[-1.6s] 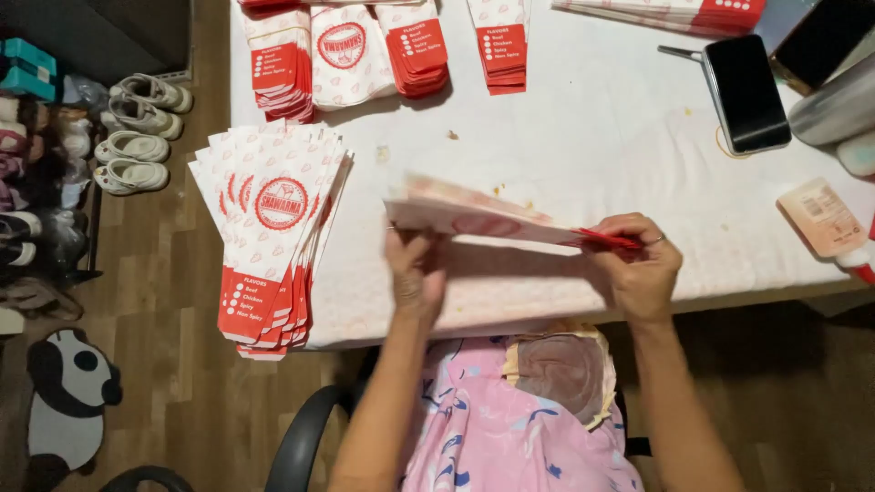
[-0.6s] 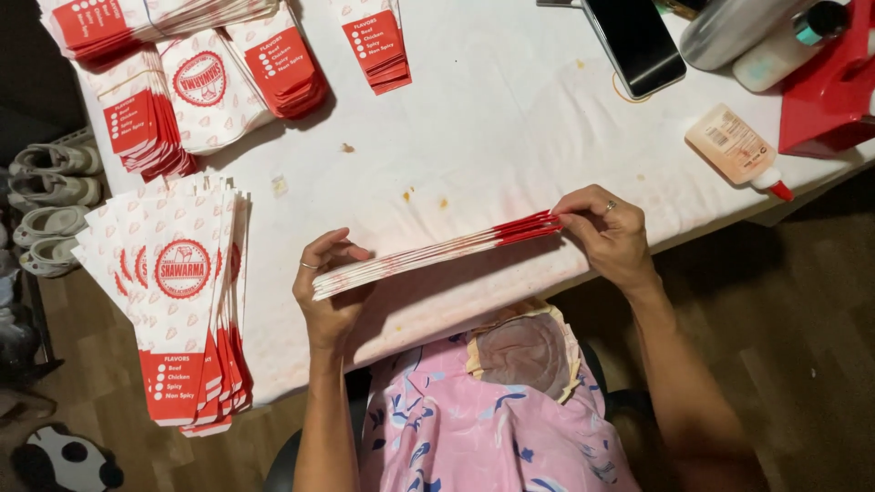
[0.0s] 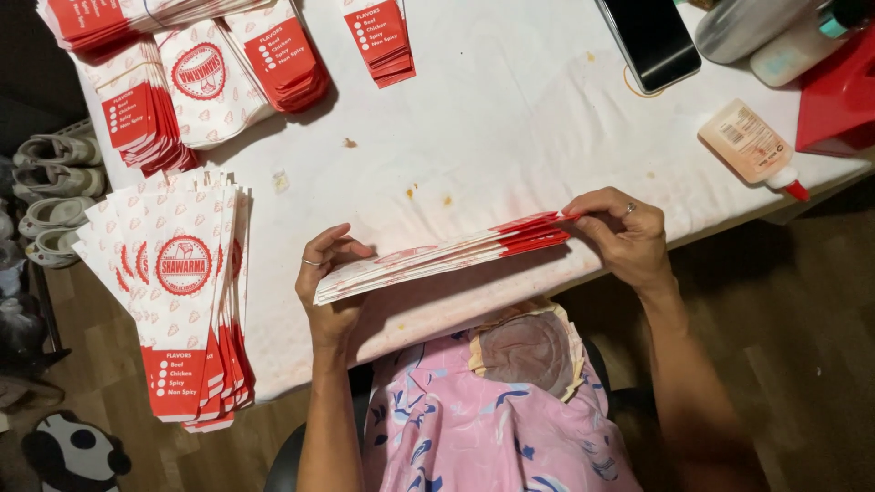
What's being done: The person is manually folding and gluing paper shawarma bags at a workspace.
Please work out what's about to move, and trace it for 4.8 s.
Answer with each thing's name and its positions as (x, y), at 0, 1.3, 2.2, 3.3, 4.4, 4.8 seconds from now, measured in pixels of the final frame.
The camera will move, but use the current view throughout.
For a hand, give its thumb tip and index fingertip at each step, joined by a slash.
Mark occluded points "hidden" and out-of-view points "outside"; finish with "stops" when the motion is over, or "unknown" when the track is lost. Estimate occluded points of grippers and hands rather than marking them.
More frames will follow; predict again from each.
right hand: (571, 214)/(567, 212) (559, 235)/(557, 228) (560, 228)/(559, 225) (549, 237)/(561, 211) (531, 241)/(541, 180) (541, 238)/(545, 206)

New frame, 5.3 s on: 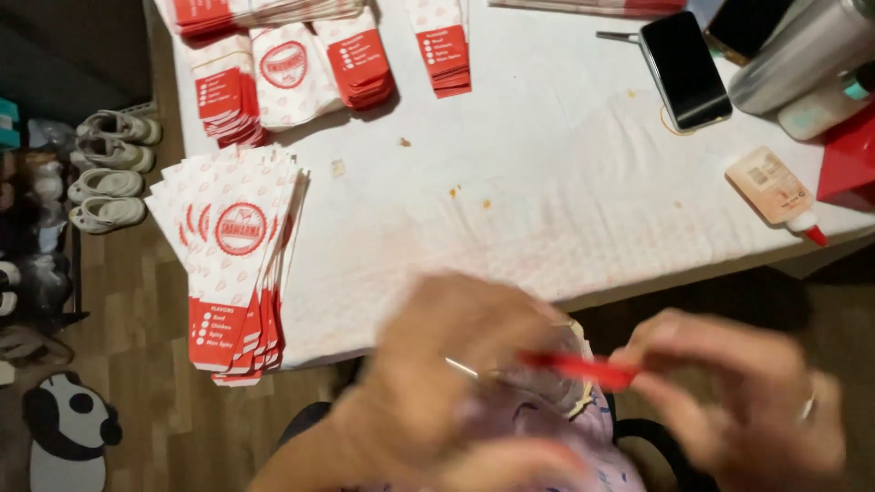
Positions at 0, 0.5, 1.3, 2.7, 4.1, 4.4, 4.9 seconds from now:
stack of folded shawarma bags: (526, 372) (485, 424) (444, 438) hidden hidden hidden hidden
red and white shawarma paper bag: (234, 257) (234, 257) (234, 257) (234, 257) (443, 238) (444, 238) (456, 231)
left hand: (587, 471)/(566, 337) (544, 485)/(534, 443) (439, 439)/(468, 427) (336, 323)/(330, 337) (445, 322)/(434, 289) (447, 315)/(427, 284) (497, 333)/(489, 316)
right hand: (627, 377)/(642, 340) (580, 466)/(616, 472) (492, 438)/(464, 410) unknown

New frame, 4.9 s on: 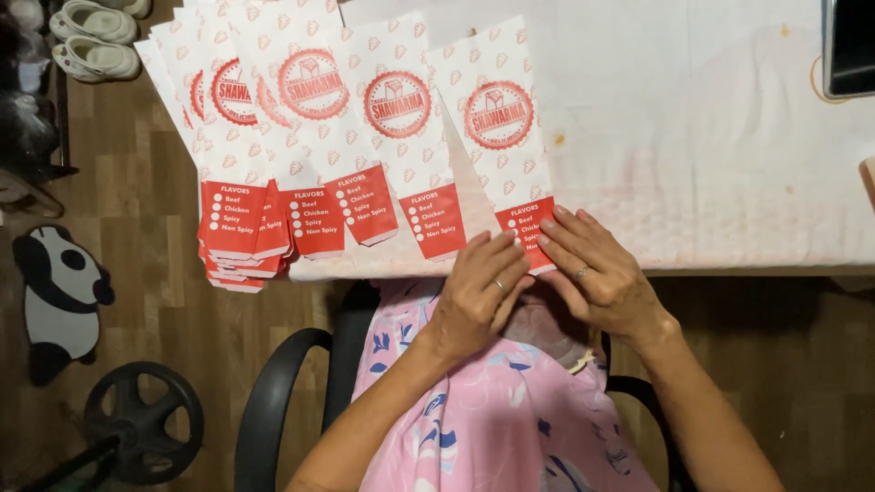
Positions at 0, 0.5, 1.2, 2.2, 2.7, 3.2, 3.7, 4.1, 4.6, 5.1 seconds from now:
red and white shawarma paper bag: (506, 150) (524, 142) (541, 138) (540, 142) (541, 144) (521, 140) (760, 125) (787, 122) stops
red and white shawarma paper bag: (407, 139) (407, 139) (407, 139) (407, 139) (407, 139) (432, 140) (613, 136) (642, 131) stops
left hand: (534, 279)/(529, 259) (536, 272)/(538, 261) (535, 264)/(526, 261) (522, 260)/(527, 256) (509, 254)/(512, 241) (474, 234)/(469, 195) (619, 240)/(629, 199) (631, 272)/(632, 243) (628, 271)/(628, 258) (631, 255)/(624, 251)
right hand: (542, 265)/(535, 240) (556, 269)/(548, 264) (548, 259)/(552, 258) (552, 255)/(552, 245) (574, 239)/(577, 222) (550, 209)/(567, 204) (774, 189)/(790, 197) (680, 236)/(689, 231) (651, 260)/(653, 257) (641, 256)/(648, 255)

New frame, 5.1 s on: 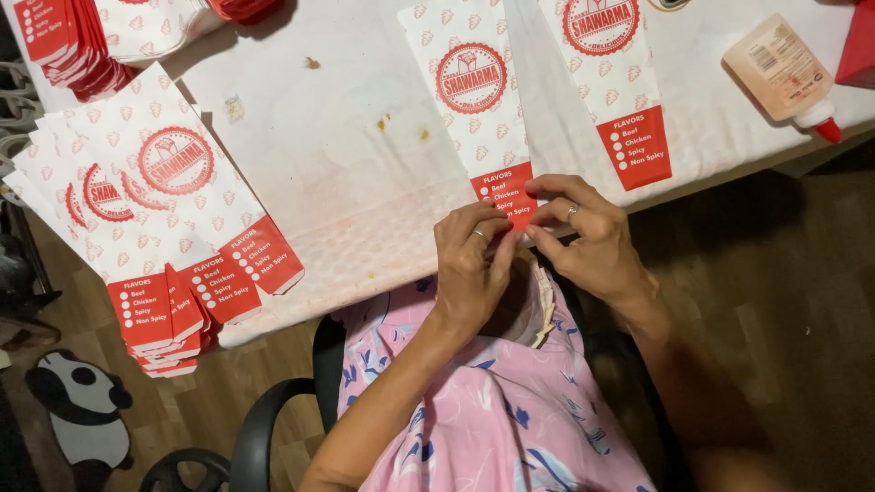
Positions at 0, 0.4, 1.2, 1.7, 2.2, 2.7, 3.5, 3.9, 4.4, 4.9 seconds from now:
red and white shawarma paper bag: (481, 112) (482, 107) (551, 82) (560, 84) stops
red and white shawarma paper bag: (201, 187) (201, 187) (201, 187) (201, 187) (201, 187) (374, 142) (409, 135) (408, 135) (413, 136) (417, 132)
red and white shawarma paper bag: (170, 223) (170, 223) (170, 223) (170, 223) (170, 223) (317, 165) stops
left hand: (516, 229)/(510, 227) (505, 231)/(507, 197) (571, 202)/(579, 170) (578, 205)/(587, 175) (344, 209)/(332, 187) (387, 196)/(348, 159) (454, 267)/(445, 251) (444, 259)/(440, 252) (442, 251)/(439, 246) (434, 251)/(437, 219)
right hand: (529, 226)/(533, 223) (592, 193)/(589, 177) (667, 134)/(677, 141) (675, 134)/(681, 142) (683, 141)/(693, 135) (473, 223)/(470, 208) (453, 263)/(451, 248) (453, 255)/(455, 252) (451, 245)/(459, 242) (495, 230)/(480, 225)

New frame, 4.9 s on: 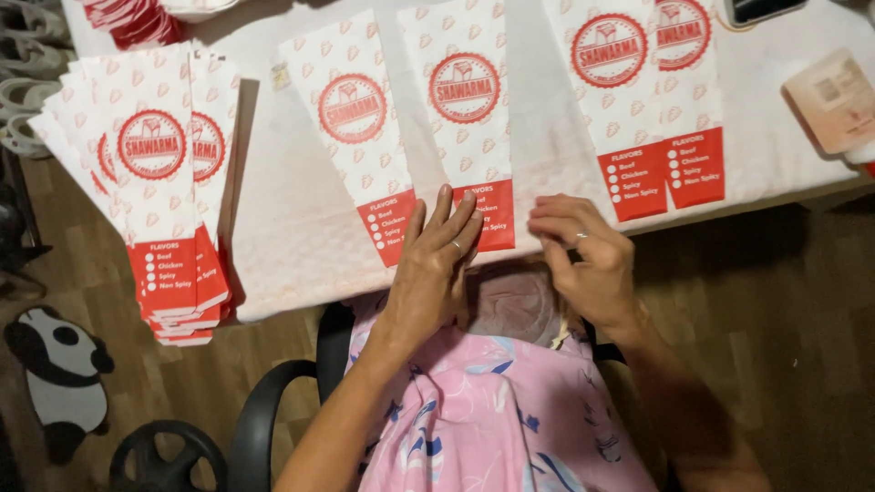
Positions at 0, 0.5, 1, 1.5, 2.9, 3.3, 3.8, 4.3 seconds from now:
red and white shawarma paper bag: (470, 123) (554, 106) stops
red and white shawarma paper bag: (364, 141) (364, 141) (364, 141) (435, 130) (443, 136) (469, 126) (500, 119) (497, 122)
left hand: (476, 245)/(483, 213) (577, 228)/(575, 197) (492, 231)/(491, 189) (466, 215)/(450, 176) (457, 258)/(461, 240) (487, 252)/(500, 217) (516, 247)/(531, 214) (222, 253)/(209, 203)
right hand: (543, 231)/(530, 224) (635, 211)/(646, 182) (630, 215)/(643, 184) (505, 257)/(501, 229) (488, 248)/(483, 243) (583, 218)/(583, 193) (575, 230)/(583, 202) (532, 243)/(526, 216)

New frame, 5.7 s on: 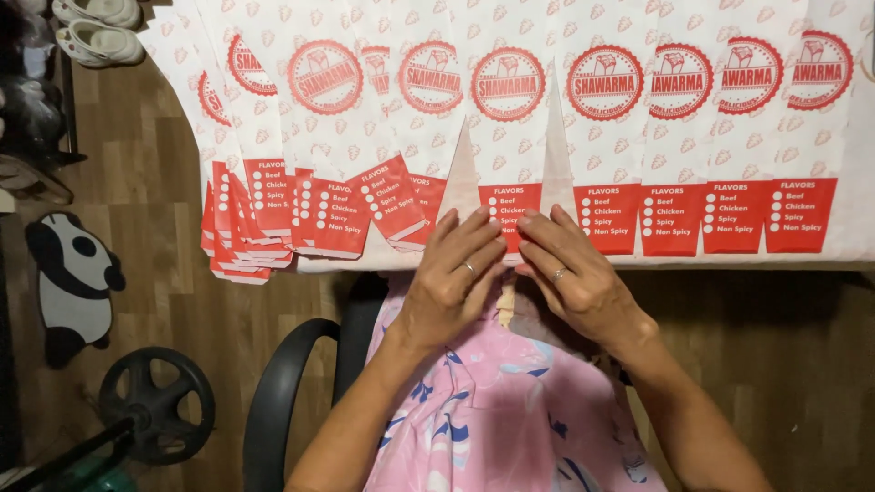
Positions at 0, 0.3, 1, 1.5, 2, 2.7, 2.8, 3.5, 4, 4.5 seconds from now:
red and white shawarma paper bag: (509, 123) (512, 127) (513, 126) (530, 127) (542, 129) stops
red and white shawarma paper bag: (427, 116) (427, 116) (427, 116) (427, 116) (427, 116) (447, 129) (451, 126) (463, 131) stops
red and white shawarma paper bag: (366, 109) (366, 109) (366, 109) (366, 109) (366, 109) (376, 124) stops
red and white shawarma paper bag: (342, 111) (342, 111) (342, 111) (342, 111) (342, 111) (285, 113) stops
left hand: (502, 263)/(506, 241) (513, 268)/(510, 255) (514, 257)/(509, 242) (520, 261)/(540, 232) (518, 254)/(531, 226) (356, 223)/(362, 189) (393, 232)/(398, 198) (459, 270)/(458, 252) (458, 253)/(453, 248) (445, 253)/(464, 233)
right hand: (516, 267)/(519, 243) (522, 264)/(527, 255) (527, 249)/(528, 244) (610, 251)/(617, 225) (596, 255)/(612, 226) (455, 269)/(450, 223) (460, 264)/(460, 222) (467, 267)/(474, 256) (466, 251)/(478, 251) (500, 249)/(490, 238)

